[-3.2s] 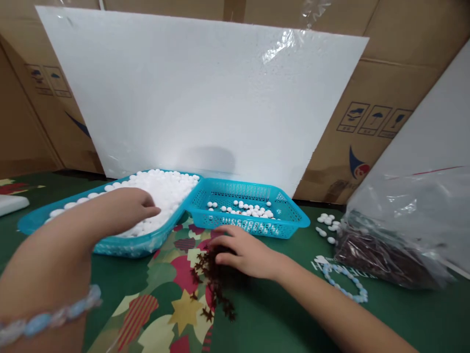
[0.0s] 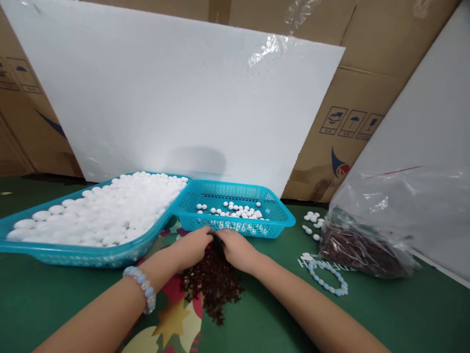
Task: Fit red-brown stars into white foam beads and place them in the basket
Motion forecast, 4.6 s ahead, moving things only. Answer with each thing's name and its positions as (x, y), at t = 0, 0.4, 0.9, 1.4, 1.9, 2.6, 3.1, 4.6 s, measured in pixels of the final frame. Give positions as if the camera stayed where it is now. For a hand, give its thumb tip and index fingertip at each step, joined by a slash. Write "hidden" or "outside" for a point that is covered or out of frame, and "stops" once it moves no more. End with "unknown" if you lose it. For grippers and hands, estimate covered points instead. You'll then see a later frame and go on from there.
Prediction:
pile of red-brown stars: (212, 278) (212, 277) (215, 280) (213, 283) (218, 284) (219, 286) stops
left hand: (217, 246)/(218, 242) (215, 242)/(212, 248) (195, 251)/(207, 256) (189, 264)/(200, 264) (189, 278)/(193, 260) (185, 299)/(190, 281) (203, 331)/(213, 252) (223, 258)/(220, 245)
right hand: (214, 245)/(211, 239) (211, 248)/(211, 244) (223, 249)/(216, 247) (199, 251)/(195, 249) (233, 255)/(222, 244) (237, 340)/(221, 248) (229, 346)/(214, 250) (225, 253)/(214, 239)

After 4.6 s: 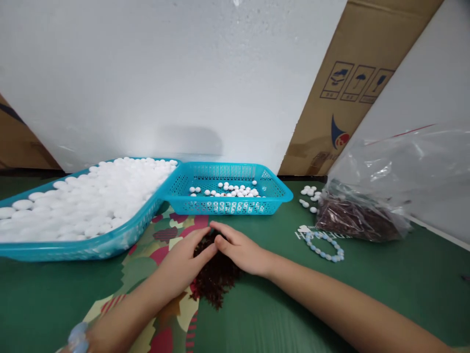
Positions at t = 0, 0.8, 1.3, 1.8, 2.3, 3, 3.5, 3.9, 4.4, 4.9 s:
left hand: (215, 241)/(213, 227) (218, 322)/(220, 232) (218, 320)/(223, 247) (216, 306)/(222, 250) (218, 302)/(224, 246) (221, 301)/(223, 241) (220, 299)/(221, 238) (218, 301)/(220, 240) (218, 311)/(219, 238) (205, 337)/(219, 237)
right hand: (215, 237)/(206, 223) (226, 330)/(203, 231) (216, 328)/(200, 237) (217, 325)/(200, 241) (215, 322)/(197, 243) (215, 316)/(206, 231) (212, 315)/(204, 236) (212, 315)/(205, 234) (208, 320)/(201, 237) unknown

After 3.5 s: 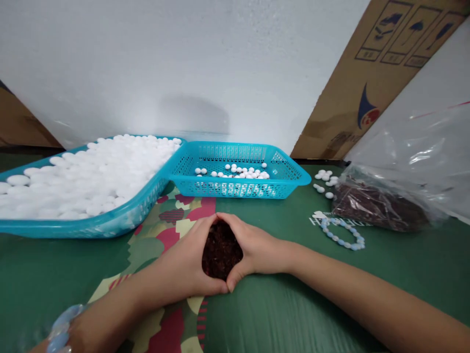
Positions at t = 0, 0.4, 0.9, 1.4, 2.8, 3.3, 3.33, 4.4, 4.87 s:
left hand: (228, 282)/(228, 221) (226, 284)/(227, 222) (226, 293)/(226, 220) (215, 323)/(227, 220) (234, 292)/(217, 225) (228, 280)/(210, 240) (228, 280)/(210, 241) (191, 212)/(196, 213) (185, 241)/(180, 234)

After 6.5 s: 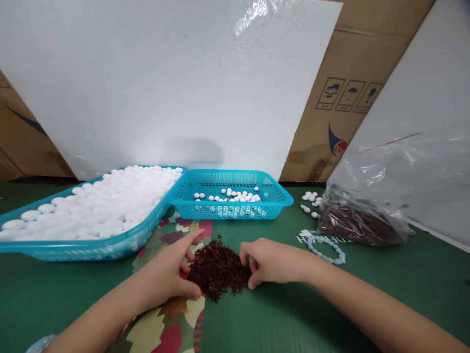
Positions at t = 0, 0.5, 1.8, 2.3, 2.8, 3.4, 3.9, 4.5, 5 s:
left hand: (195, 288)/(201, 232) (195, 295)/(205, 236) (202, 292)/(199, 227) (190, 290)/(207, 245) (203, 317)/(202, 233) (209, 309)/(202, 234) (220, 328)/(201, 235) (225, 317)/(204, 227) (212, 310)/(192, 228)
right hand: (250, 289)/(243, 269) (246, 300)/(240, 268) (222, 238)/(214, 243) (244, 276)/(221, 246) (232, 328)/(205, 231) (226, 320)/(206, 242) (204, 317)/(198, 234) (208, 336)/(200, 233) (248, 334)/(216, 235)

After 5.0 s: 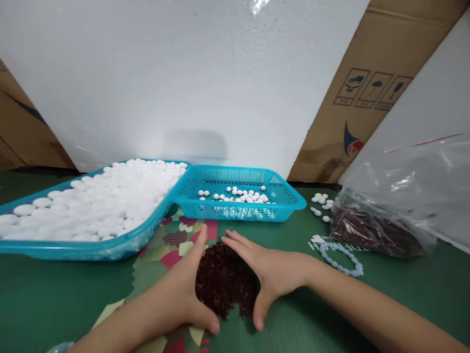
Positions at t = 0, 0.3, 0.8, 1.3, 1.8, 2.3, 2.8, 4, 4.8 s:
pile of red-brown stars: (225, 280) (225, 278) (222, 280) (223, 279) (224, 277) (222, 284) (223, 282) (218, 294) (220, 285)
left hand: (219, 324)/(196, 228) (220, 321)/(202, 231) (221, 323)/(212, 232) (227, 319)/(210, 230) (226, 310)/(204, 227) (216, 249)/(201, 224) (210, 239)/(198, 220) outside/(216, 243) (234, 317)/(217, 238)
right hand: outside/(222, 237) outside/(221, 240) outside/(211, 238) outside/(207, 242) (238, 348)/(210, 233) (228, 247)/(219, 221) (211, 238)/(206, 238) (204, 287)/(206, 248) (207, 276)/(206, 250)

